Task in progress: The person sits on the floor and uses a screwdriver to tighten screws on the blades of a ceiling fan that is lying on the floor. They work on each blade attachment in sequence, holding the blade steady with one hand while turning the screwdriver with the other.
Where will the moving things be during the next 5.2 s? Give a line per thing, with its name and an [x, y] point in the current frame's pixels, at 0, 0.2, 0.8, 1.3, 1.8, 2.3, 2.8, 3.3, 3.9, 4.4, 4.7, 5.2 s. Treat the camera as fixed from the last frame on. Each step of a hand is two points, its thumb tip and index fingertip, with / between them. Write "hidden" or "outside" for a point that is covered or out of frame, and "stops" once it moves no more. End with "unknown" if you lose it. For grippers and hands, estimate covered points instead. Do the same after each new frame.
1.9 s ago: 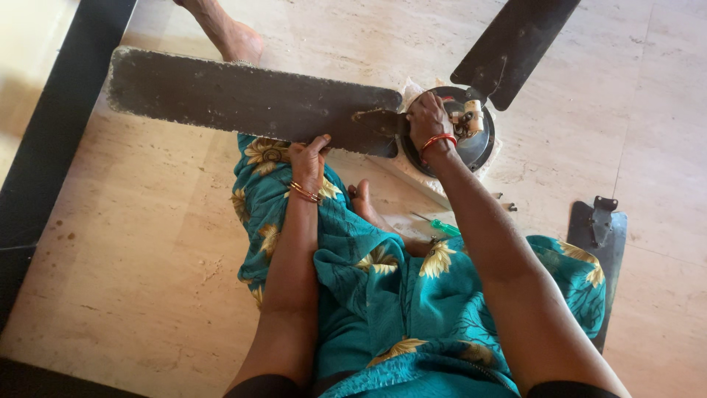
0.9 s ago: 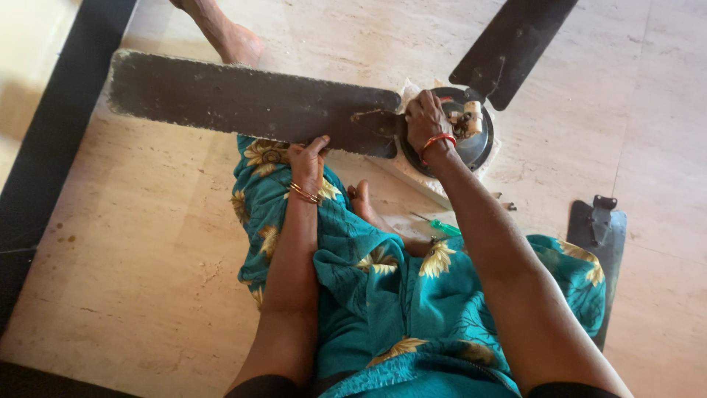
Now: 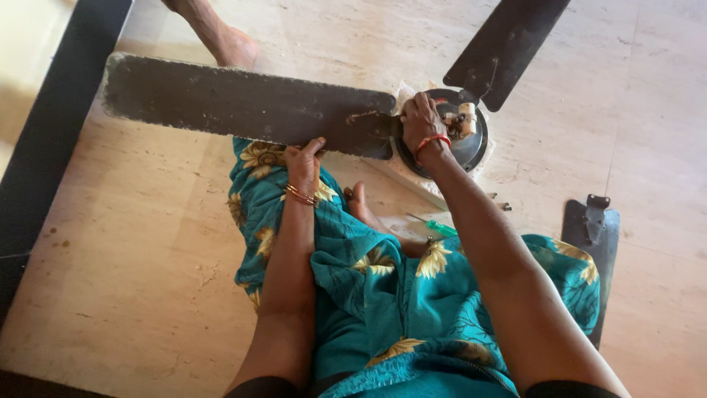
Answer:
dark brown fan blade with dusty edges: [251, 106] [253, 107] [251, 106] [250, 106] [250, 107] [250, 106] [250, 105] [255, 105] [252, 108] [255, 107] [254, 104] [279, 105]
right hand: [402, 119]/[404, 113] [404, 120]/[404, 108] [399, 118]/[403, 106] [400, 120]/[406, 113] [404, 120]/[404, 106] [401, 120]/[407, 111] [404, 126]/[405, 115] [401, 126]/[404, 116] [408, 129]/[405, 117] [409, 121]/[411, 115] [391, 163]/[400, 125] [534, 210]/[537, 207]

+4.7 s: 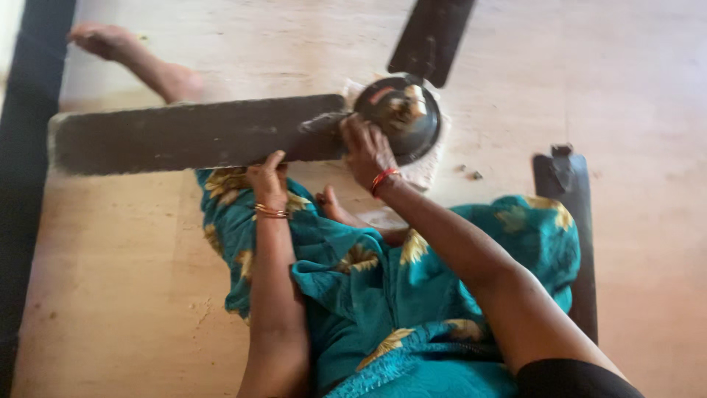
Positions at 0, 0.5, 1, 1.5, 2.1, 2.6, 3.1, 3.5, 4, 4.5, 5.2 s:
dark brown fan blade with dusty edges: [201, 136] [225, 131] [238, 136] [226, 138] [221, 141] [223, 140] [224, 139] [223, 139] [237, 149] [231, 149] [225, 147]
small dark screw: [461, 168] [461, 168] [472, 170] [476, 166] [376, 130] [372, 126] hidden hidden hidden hidden hidden
left hand: [281, 153]/[270, 156] [289, 150]/[276, 142] [300, 152]/[289, 150] [295, 152]/[283, 153] [295, 153]/[285, 151] [298, 155]/[286, 148] [299, 152]/[288, 148] [299, 154]/[282, 147] [327, 160]/[322, 160] [347, 157]/[341, 157] [348, 158]/[346, 158]
right hand: [347, 157]/[343, 119] [503, 164]/[505, 160] [474, 175]/[469, 169] [471, 164]/[471, 159] [380, 128]/[376, 123] [379, 125]/[374, 119] [381, 130]/[370, 123] [376, 129]/[368, 123] [371, 129]/[366, 130] [372, 127]/[368, 129] [366, 139]/[374, 125]

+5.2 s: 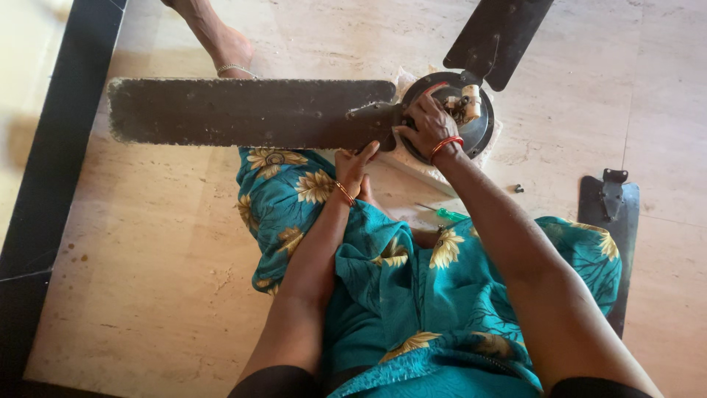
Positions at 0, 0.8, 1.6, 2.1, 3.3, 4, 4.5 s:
right hand: [398, 129]/[408, 115] [402, 132]/[404, 117] [416, 119]/[415, 112] [415, 119]/[415, 109] [407, 122]/[404, 119] stops

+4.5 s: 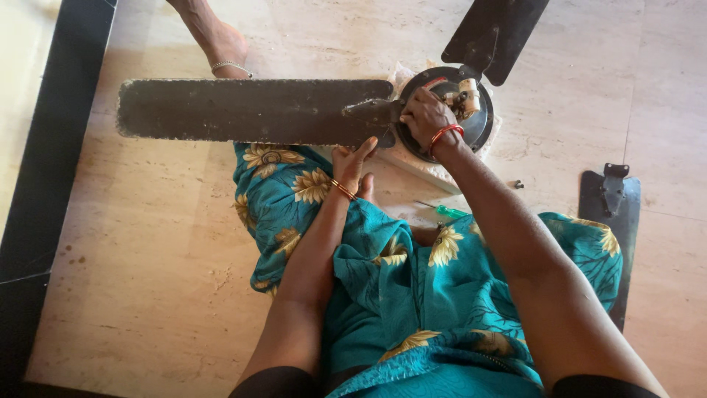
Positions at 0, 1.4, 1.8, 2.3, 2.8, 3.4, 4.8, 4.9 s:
dark brown fan blade with dusty edges: [257, 112] [259, 116] [258, 114] [257, 112] [257, 114] [271, 116] stops

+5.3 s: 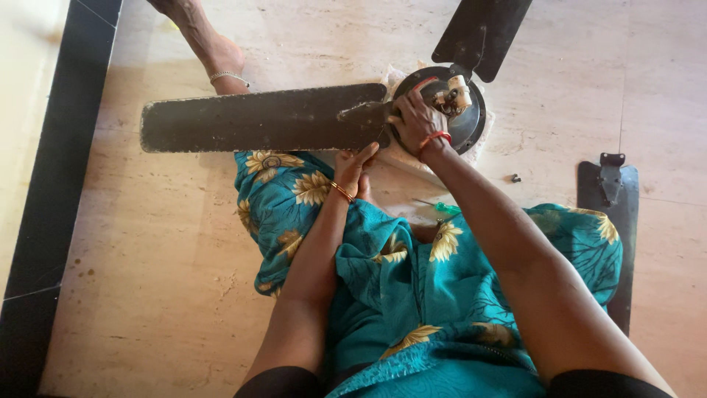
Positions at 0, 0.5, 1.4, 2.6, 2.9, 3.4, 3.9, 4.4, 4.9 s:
dark brown fan blade with dusty edges: [265, 119] [284, 133] stops
green-handled screwdriver: [442, 207] [442, 207] [465, 212] [474, 142] [449, 129] [438, 130] stops
left hand: [374, 147]/[370, 151] [383, 163]/[382, 158] [428, 211]/[428, 202] [430, 212]/[418, 207] [425, 206]/[428, 178] [428, 200]/[418, 160] stops
right hand: [390, 119]/[398, 111] [431, 157]/[431, 149] [462, 209]/[462, 199] [481, 136]/[475, 124] [459, 123]/[453, 113] [447, 123]/[441, 115] [444, 124]/[438, 117] [445, 119]/[439, 113] [449, 120]/[441, 112]

